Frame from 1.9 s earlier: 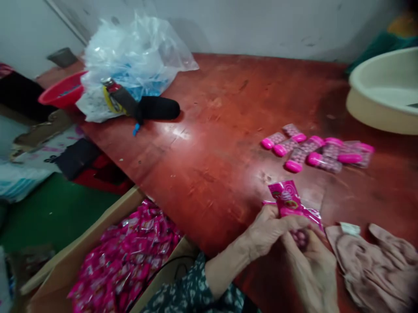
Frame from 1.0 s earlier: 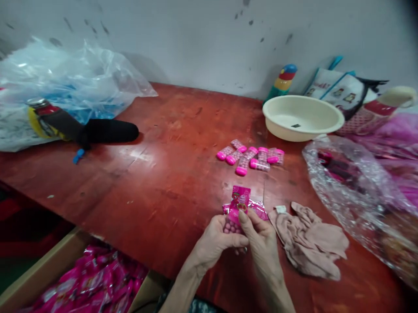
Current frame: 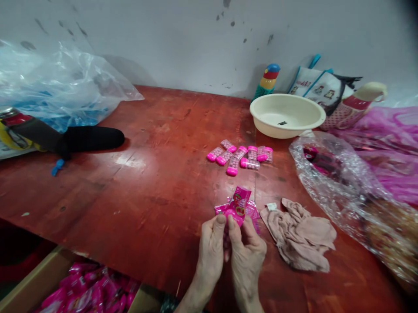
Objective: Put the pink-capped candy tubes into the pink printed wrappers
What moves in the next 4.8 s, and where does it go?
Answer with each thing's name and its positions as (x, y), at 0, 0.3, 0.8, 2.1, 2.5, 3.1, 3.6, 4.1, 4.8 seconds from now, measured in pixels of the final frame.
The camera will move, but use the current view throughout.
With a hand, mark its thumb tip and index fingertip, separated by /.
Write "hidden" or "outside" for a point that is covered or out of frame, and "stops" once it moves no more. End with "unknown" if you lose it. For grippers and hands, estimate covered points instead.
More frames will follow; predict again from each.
pink-capped candy tube: (230, 224) (231, 224) (231, 218) (241, 223) (243, 222) (241, 223) (233, 216) (227, 214) (227, 215)
pink printed wrapper: (240, 200) (244, 198) (240, 193) (224, 203) (221, 201) (222, 200) (215, 193) (213, 190) (215, 192)
left hand: (226, 214)/(229, 234) (225, 206)/(231, 230) (226, 207)/(232, 213) (218, 198)/(221, 198) (235, 209)/(233, 205) (237, 214)/(236, 214) (230, 202)/(235, 206) (225, 201)/(229, 201) (230, 206)/(237, 207)
right hand: (229, 221)/(225, 219) (237, 214)/(229, 215) (232, 212)/(227, 213) (229, 221)/(231, 213) (232, 222)/(234, 215) (237, 225)/(231, 215) (236, 229)/(228, 224) (230, 224)/(219, 223) (230, 227)/(222, 220)

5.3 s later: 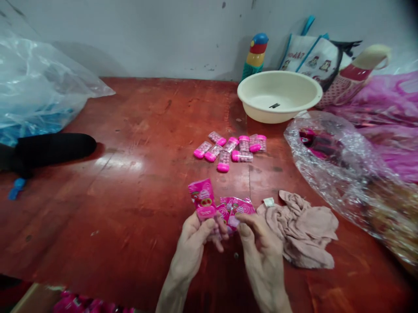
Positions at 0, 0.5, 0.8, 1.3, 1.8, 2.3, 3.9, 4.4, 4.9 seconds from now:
pink-capped candy tube: (210, 223) (223, 223) (226, 222) (226, 231) (225, 234) (228, 233) (215, 229) (217, 225) (218, 226)
pink printed wrapper: (202, 196) (230, 197) (239, 200) (241, 210) (233, 213) (225, 208) (201, 205) (205, 203) (209, 205)
left hand: (217, 219)/(221, 220) (227, 221)/(230, 229) (232, 222)/(235, 226) (239, 235)/(231, 210) (220, 211)/(228, 216) (226, 216)/(229, 209) (211, 214)/(226, 212) (214, 217)/(225, 211) (212, 216)/(218, 210)

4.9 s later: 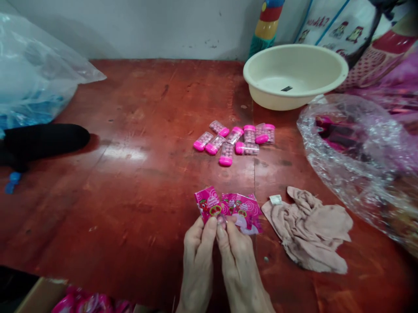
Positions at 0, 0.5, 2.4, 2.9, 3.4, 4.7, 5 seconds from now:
pink printed wrapper: hidden hidden (238, 208) (236, 212) (224, 217) stops
left hand: (212, 218)/(219, 209) (215, 216)/(227, 211) (124, 260)/(119, 245) (235, 222)/(241, 224) (227, 220)/(226, 219) (225, 222)/(220, 214) (226, 224)/(221, 226)
right hand: (223, 250)/(217, 228) (216, 226)/(209, 241) (238, 217)/(242, 208) (243, 230)/(229, 226) (229, 227)/(226, 234) (240, 221)/(233, 226) (237, 222)/(230, 226)

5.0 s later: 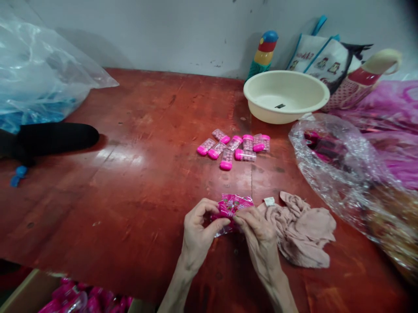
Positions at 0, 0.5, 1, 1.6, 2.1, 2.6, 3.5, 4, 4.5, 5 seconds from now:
pink-capped candy tube: (245, 156) (245, 156) (243, 161) (221, 206) (222, 208) (219, 211) (213, 218) (216, 216) (218, 220) (218, 226)
pink printed wrapper: (224, 214) (200, 204) (189, 197) (200, 199) (200, 197) (200, 194) (202, 194) (210, 189) (222, 192) (230, 199)
left hand: (227, 218)/(224, 219) (198, 199)/(197, 197) (180, 193)/(177, 190) (194, 193)/(194, 187) (204, 198)/(201, 188) (207, 201)/(205, 202) (203, 204)/(215, 209) (211, 203)/(221, 197) (224, 209)/(225, 211) (224, 211)/(227, 222)
right hand: (237, 217)/(231, 221) (242, 197)/(238, 202) (237, 162)/(240, 162) (208, 207)/(215, 199) (212, 211)/(216, 199) (208, 218)/(210, 216) unknown

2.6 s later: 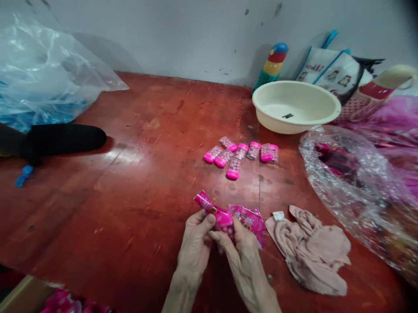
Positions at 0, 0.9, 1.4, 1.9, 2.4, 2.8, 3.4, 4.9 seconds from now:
pink-capped candy tube: (227, 225) (222, 234) (224, 231) (227, 235) (226, 243) (222, 246) (229, 231) (306, 233)
pink printed wrapper: (207, 205) (210, 205) (217, 200) (231, 204) (239, 212) (241, 215) (255, 216) (265, 219)
left hand: (216, 216)/(214, 215) (213, 219)/(223, 224) (220, 217)/(230, 210) (233, 224)/(233, 226) (234, 227)/(236, 239) (232, 227)/(232, 245) (234, 225)/(236, 229) (264, 202)/(268, 195)

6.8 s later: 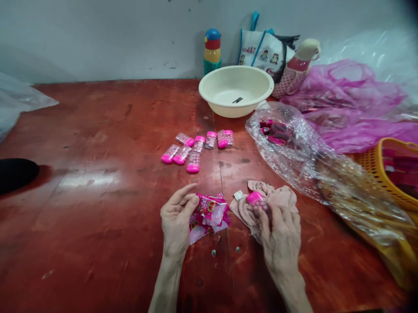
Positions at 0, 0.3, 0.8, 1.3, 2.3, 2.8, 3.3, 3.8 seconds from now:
pink-capped candy tube: (259, 204) (243, 213) (239, 207) (237, 201) (239, 202) (237, 214) (231, 216) (227, 218)
pink printed wrapper: (210, 210) (209, 208) (209, 205) (220, 209) (213, 209) (211, 205) (209, 203) (203, 198)
left hand: (198, 198)/(192, 184) (196, 198)/(190, 185) (197, 198)/(189, 186) (215, 208)/(206, 196) (208, 203)/(203, 198) (202, 201)/(197, 195) (204, 204)/(195, 190) (209, 200)/(208, 193)
right hand: (262, 210)/(266, 201) (250, 217)/(248, 212) (246, 214)/(251, 198) (234, 210)/(229, 212) (244, 211)/(251, 203) (249, 219)/(248, 217) (242, 215)/(238, 216) (236, 226)/(235, 215)

